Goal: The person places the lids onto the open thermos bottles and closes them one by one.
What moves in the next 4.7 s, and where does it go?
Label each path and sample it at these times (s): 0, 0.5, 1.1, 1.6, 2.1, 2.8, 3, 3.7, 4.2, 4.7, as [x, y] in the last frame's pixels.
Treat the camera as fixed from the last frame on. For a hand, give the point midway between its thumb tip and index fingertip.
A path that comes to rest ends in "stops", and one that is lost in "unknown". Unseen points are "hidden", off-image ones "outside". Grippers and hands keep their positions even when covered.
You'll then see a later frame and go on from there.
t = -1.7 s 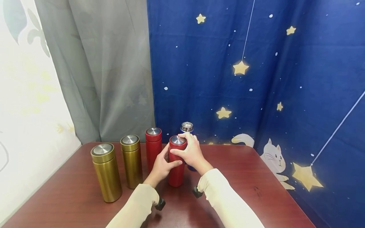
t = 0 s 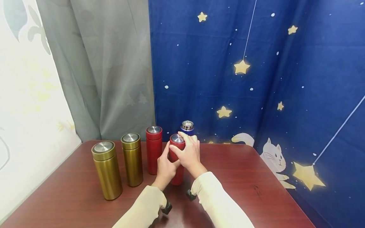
red thermos bottle: [178, 168] [178, 168] [177, 161] [177, 161] [177, 161] [177, 161] [175, 161] [173, 161] stops
blue thermos bottle: [188, 132] [188, 132] [188, 132] [188, 132] [188, 132] [188, 132] [188, 132] [188, 132] [195, 137] [194, 137]
blue lid with black top: [194, 165] [194, 165] [194, 165] [194, 165] [194, 165] [196, 161] [196, 161] [197, 164] [198, 168] [202, 167]
left hand: [173, 149] [173, 147] [171, 150] [179, 157] [196, 158] [195, 155] [194, 154] [186, 143] [182, 141] [181, 140]
right hand: [171, 139] [170, 137] [178, 138] [190, 147] [197, 152] [193, 160] [193, 160] [190, 165] [193, 169] [197, 169]

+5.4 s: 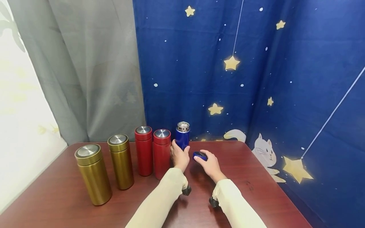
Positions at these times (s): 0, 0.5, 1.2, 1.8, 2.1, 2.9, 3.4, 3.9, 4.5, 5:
blue thermos bottle: [182, 142] [185, 146] [188, 149] [188, 153] [188, 156] [188, 160] stops
blue lid with black top: [200, 157] [202, 152] [203, 145] [204, 138] [201, 136] [191, 136] [189, 138] stops
left hand: [178, 143] [181, 146] [185, 150] [186, 153] [186, 155] [186, 159] [186, 160] [186, 154] [186, 147] [185, 148]
right hand: [195, 154] [197, 149] [199, 140] [200, 134] [198, 132] [186, 133] [183, 137] [183, 140] [181, 139] [180, 138]

